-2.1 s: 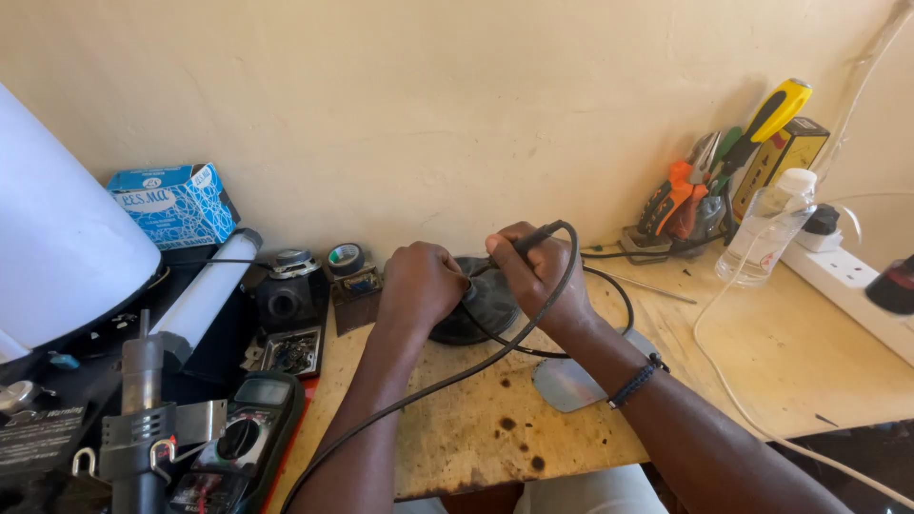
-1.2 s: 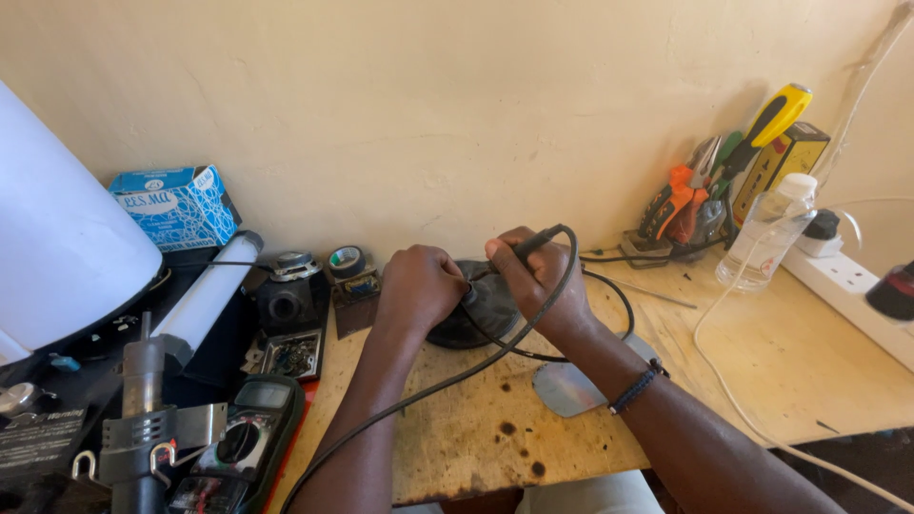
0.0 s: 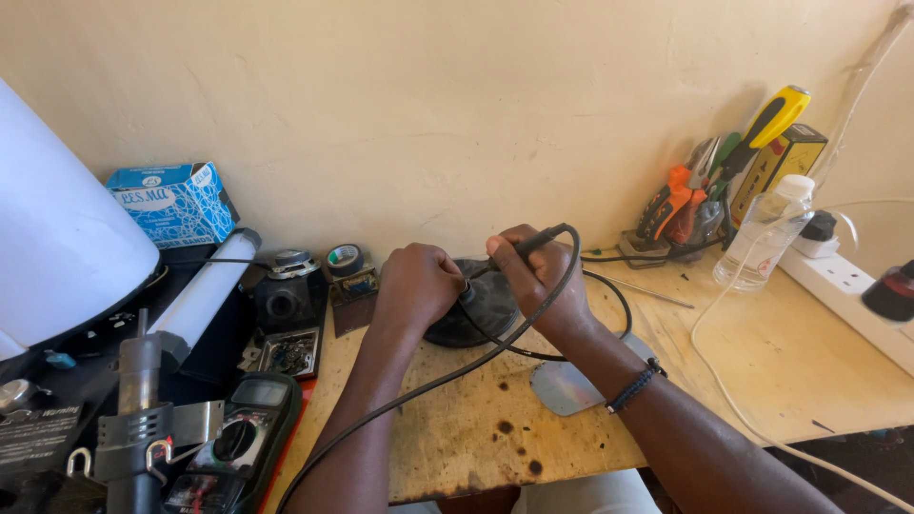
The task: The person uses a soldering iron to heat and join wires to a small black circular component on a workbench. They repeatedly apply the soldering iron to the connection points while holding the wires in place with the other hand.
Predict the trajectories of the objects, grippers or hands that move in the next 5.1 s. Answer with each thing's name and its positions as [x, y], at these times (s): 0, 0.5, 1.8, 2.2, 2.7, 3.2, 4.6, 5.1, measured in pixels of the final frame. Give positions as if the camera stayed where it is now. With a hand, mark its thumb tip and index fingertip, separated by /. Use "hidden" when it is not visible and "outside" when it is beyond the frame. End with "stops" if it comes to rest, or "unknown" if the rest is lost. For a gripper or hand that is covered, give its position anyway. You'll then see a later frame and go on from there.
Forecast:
black soldering iron: [526, 244] [523, 246] [523, 247] [524, 250] [522, 253] [527, 262] stops

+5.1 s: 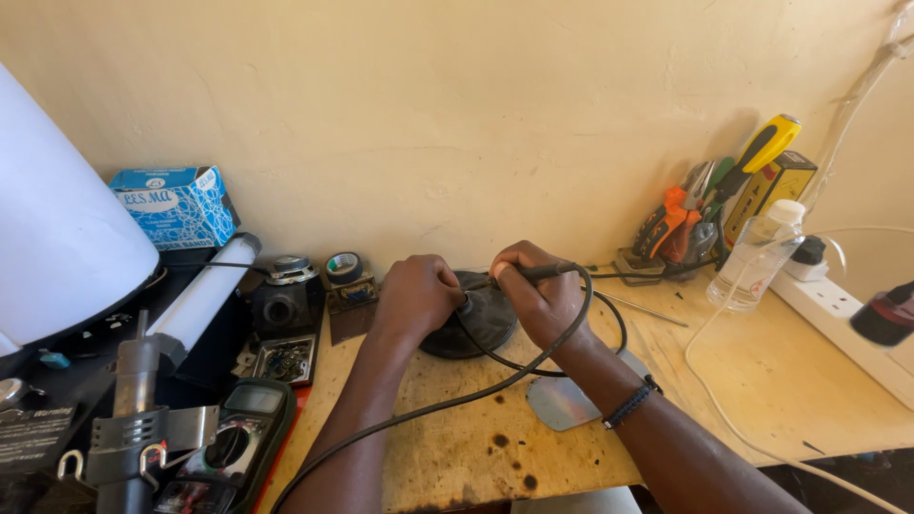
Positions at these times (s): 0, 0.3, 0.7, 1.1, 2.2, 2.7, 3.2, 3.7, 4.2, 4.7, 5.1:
black soldering iron: [533, 273] [536, 269] [535, 268] [535, 269] [534, 269] [537, 269] [544, 268] [546, 265] [549, 263] [544, 266] [524, 265]
left hand: [459, 289]/[462, 295] [461, 290]/[463, 295] [464, 289]/[464, 294] [466, 289]/[463, 293] [468, 287]/[465, 292] [467, 286]/[464, 294] [468, 288]/[465, 291] [472, 278]/[467, 279] [469, 277]/[474, 275] [429, 258]/[430, 248] [420, 284]/[423, 274]
right hand: [505, 260]/[488, 271] [509, 257]/[493, 269] [508, 258]/[492, 269] [506, 260]/[491, 271] [507, 260]/[493, 271] [510, 259]/[496, 269] [514, 257]/[500, 269] [523, 251]/[510, 259] [525, 248]/[511, 255] [518, 250]/[504, 259] [499, 248]/[483, 256]

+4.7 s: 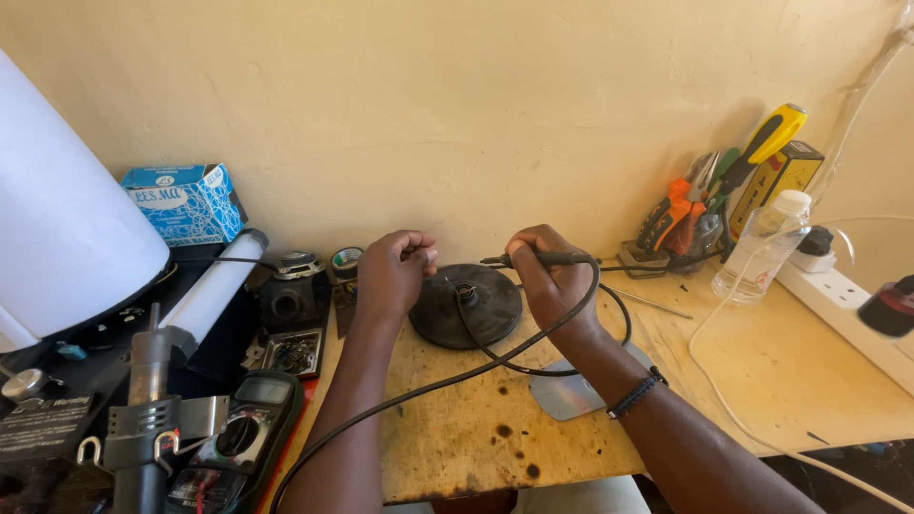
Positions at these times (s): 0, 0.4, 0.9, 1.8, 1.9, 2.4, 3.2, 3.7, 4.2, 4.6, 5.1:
black soldering iron: [546, 258] [526, 258] [526, 261] [512, 260] [509, 259] [497, 269] [481, 286] [513, 263] [492, 279] [474, 298] [512, 267]
left hand: [432, 252]/[433, 243] [424, 278]/[427, 269] [418, 274]/[425, 266] [448, 285]/[449, 281] [454, 276]/[455, 276] [470, 278]/[469, 283] [452, 265]/[451, 272] [468, 264]/[468, 267] [464, 267]/[463, 274] [446, 260]/[445, 275] [447, 260]/[447, 275]
right hand: [520, 244]/[506, 252] [501, 241]/[485, 250] [495, 245]/[482, 250] [485, 250]/[475, 234] [482, 257]/[476, 233] [479, 271]/[459, 243] [471, 292]/[448, 269] [479, 275]/[474, 234] [472, 284]/[463, 250] [464, 291]/[438, 276] [493, 265]/[477, 240]

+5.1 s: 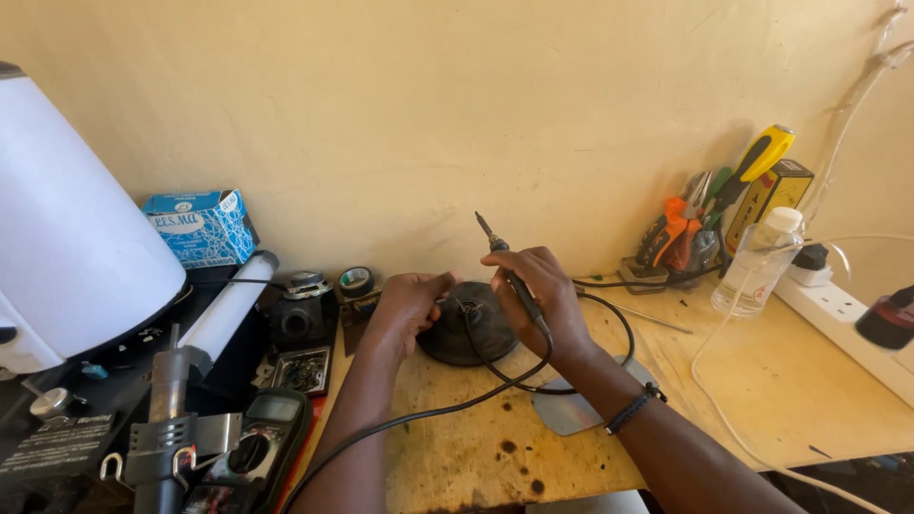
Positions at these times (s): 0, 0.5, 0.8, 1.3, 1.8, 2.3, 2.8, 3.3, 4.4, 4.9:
black soldering iron: [514, 283] [513, 273] [497, 238] [496, 249] [488, 247] [485, 249] [480, 253] [477, 259] [502, 252] [500, 252]
left hand: [452, 277]/[452, 291] [432, 292]/[432, 278] [432, 298]/[437, 292] [431, 312]/[430, 312] [432, 309]/[430, 305] [439, 309]/[435, 309] [432, 306]/[441, 308] [441, 316]/[445, 311] [450, 301]/[453, 302] [449, 296]/[452, 294]
right hand: [497, 281]/[481, 257] [491, 266]/[485, 251] [479, 241]/[464, 249] [474, 259]/[464, 263] [465, 254]/[462, 267] [464, 256]/[463, 272] [460, 261]/[466, 275] [457, 269]/[460, 275] [481, 250]/[482, 259] [482, 255]/[480, 263]

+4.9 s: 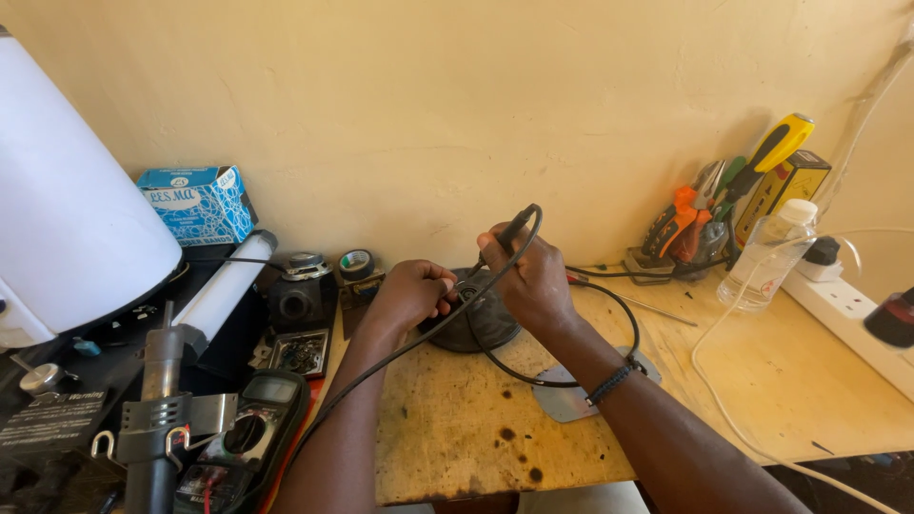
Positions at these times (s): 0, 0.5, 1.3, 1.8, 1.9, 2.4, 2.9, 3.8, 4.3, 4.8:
black soldering iron: [504, 238] [509, 232] [527, 225] [526, 225] [527, 224] [519, 227] [514, 231] [527, 223] stops
left hand: [449, 283]/[453, 280] [462, 282]/[463, 275] [468, 304]/[465, 307] [487, 312]/[484, 323] [490, 319]/[480, 327] [464, 299]/[465, 306] [447, 279]/[450, 285] [460, 270]/[472, 276] [465, 270]/[466, 276] [468, 269]/[469, 279]
right hand: [486, 241]/[483, 249] [492, 231]/[490, 239] [514, 217]/[507, 226] [514, 216]/[505, 228] [513, 218]/[504, 232] [505, 221]/[496, 232] [499, 225]/[493, 234] [511, 215]/[503, 225] [519, 213]/[507, 223] [515, 214]/[500, 227]

